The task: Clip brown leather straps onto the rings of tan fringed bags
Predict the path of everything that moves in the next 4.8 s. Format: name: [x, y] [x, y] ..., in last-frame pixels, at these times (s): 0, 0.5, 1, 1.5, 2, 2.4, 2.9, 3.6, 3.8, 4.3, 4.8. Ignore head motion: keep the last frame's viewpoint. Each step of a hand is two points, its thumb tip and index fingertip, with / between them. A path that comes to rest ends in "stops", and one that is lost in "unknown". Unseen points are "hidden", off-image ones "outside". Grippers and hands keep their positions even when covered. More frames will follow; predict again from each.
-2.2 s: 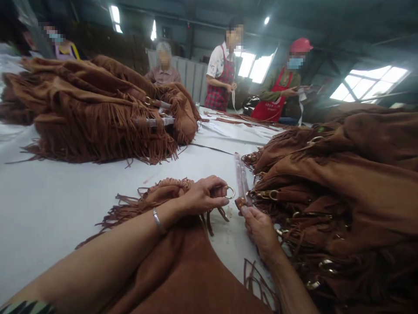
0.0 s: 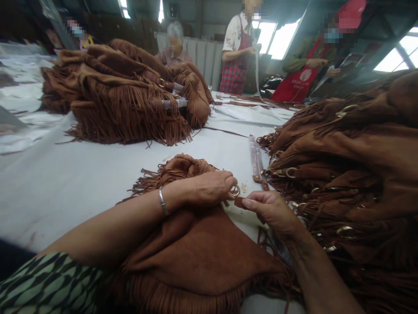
tan fringed bag: [196, 244] [197, 243] [195, 245] [195, 244] [197, 244] [196, 246] [195, 246] [197, 249] [197, 250] [194, 249] [184, 240]
plastic-wrapped brown leather strap: [274, 240] [270, 237] [266, 237] [262, 235] [270, 240] [273, 243] [270, 241] [273, 244] [274, 246] [278, 244] [263, 219]
left hand: [232, 197]/[229, 191] [233, 197]/[228, 191] [230, 193]/[227, 187] [230, 193]/[228, 190] [237, 206]/[230, 195] [236, 203]/[228, 194] [231, 205]/[229, 201] [236, 208]/[231, 203] [238, 223]/[232, 204] [238, 208]/[231, 188] [228, 196]/[223, 183]
right hand: [240, 199]/[245, 208] [239, 197]/[243, 205] [238, 196]/[239, 203] [240, 191]/[243, 200] [246, 189]/[254, 204] [240, 199]/[241, 211] [238, 199]/[244, 209] [244, 199]/[248, 210] [245, 199]/[248, 209] [247, 193]/[249, 201] [246, 185]/[242, 189]

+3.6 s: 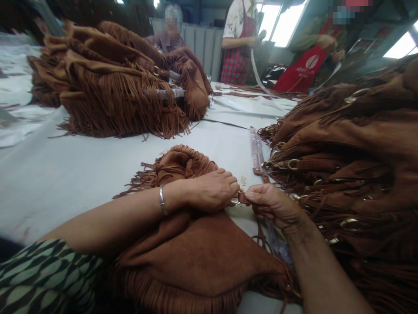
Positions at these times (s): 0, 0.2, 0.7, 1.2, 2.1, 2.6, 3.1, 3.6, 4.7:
tan fringed bag: [195, 242] [195, 244] [192, 243] [183, 233] [153, 291] [153, 291] [153, 291] [153, 291] [135, 223]
plastic-wrapped brown leather strap: [274, 237] [275, 239] [279, 237] [264, 212] [274, 227] [276, 269] [284, 276] [307, 287] [261, 204]
left hand: [235, 201]/[231, 195] [237, 216]/[232, 197] [237, 201]/[231, 180] [228, 189]/[223, 176] outside [305, 303]/outside [303, 275]/[320, 283] [321, 297]/outside [230, 233]/[225, 225]
right hand: [244, 192]/[249, 203] [245, 191]/[249, 202] [247, 186]/[249, 194] [246, 177]/[243, 181] [254, 196]/[260, 205] [252, 200]/[257, 209] outside outside [251, 247]/[239, 235]

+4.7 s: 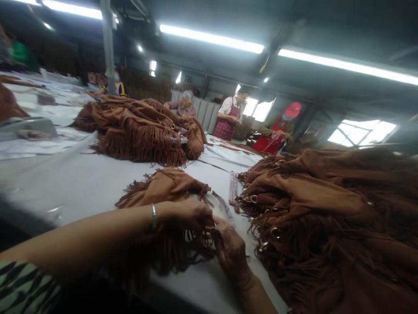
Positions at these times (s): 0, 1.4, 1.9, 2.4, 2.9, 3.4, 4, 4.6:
tan fringed bag: [167, 196] [173, 184] [180, 182] [180, 180] [178, 177] [173, 179] [162, 177] [159, 179]
plastic-wrapped brown leather strap: [223, 208] [218, 196] [218, 194] [218, 196] [216, 194] [216, 193] [211, 191] [216, 190]
left hand: [205, 229]/[203, 225] [207, 210]/[216, 198] [209, 198]/[214, 207] [205, 208]/[211, 207] [208, 201]/[213, 202] [210, 200]/[211, 210] [205, 200]/[208, 211] [208, 206]/[208, 212]
right hand: [216, 234]/[210, 225] [214, 198]/[213, 205] [215, 200]/[214, 205] [223, 197]/[220, 203] [212, 202]/[212, 204] [212, 200]/[213, 206] [209, 204]/[209, 210] [218, 199]/[214, 201]

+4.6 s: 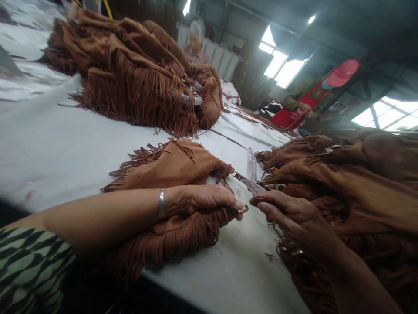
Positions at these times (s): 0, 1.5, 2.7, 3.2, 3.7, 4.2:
tan fringed bag: [175, 179] [170, 184] [169, 190] [171, 191] [169, 191] [168, 188]
plastic-wrapped brown leather strap: [256, 188] [257, 191] [254, 201] [249, 202] [259, 201] [262, 189]
left hand: [244, 212]/[240, 218] [247, 213]/[233, 217] [243, 225]/[233, 220] [244, 233]/[234, 224] [250, 231]/[233, 235] [239, 241]/[228, 237]
right hand: [260, 204]/[251, 203] [250, 213]/[246, 218] [259, 235]/[244, 219] [254, 221]/[242, 215] [250, 229]/[246, 233] [247, 225]/[260, 234]

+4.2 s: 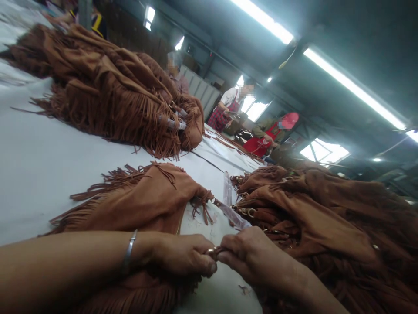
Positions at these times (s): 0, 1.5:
plastic-wrapped brown leather strap: [235, 218] [228, 226]
left hand: [214, 276]/[203, 273] [221, 264]/[209, 261]
right hand: [221, 257]/[233, 266] [221, 248]/[226, 259]

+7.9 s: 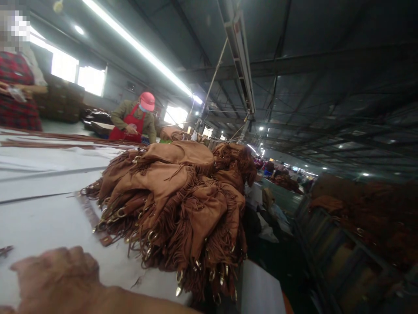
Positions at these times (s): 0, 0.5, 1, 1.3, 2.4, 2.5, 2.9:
plastic-wrapped brown leather strap: hidden hidden [34, 277] [31, 267] [61, 254] [64, 263] [61, 263]

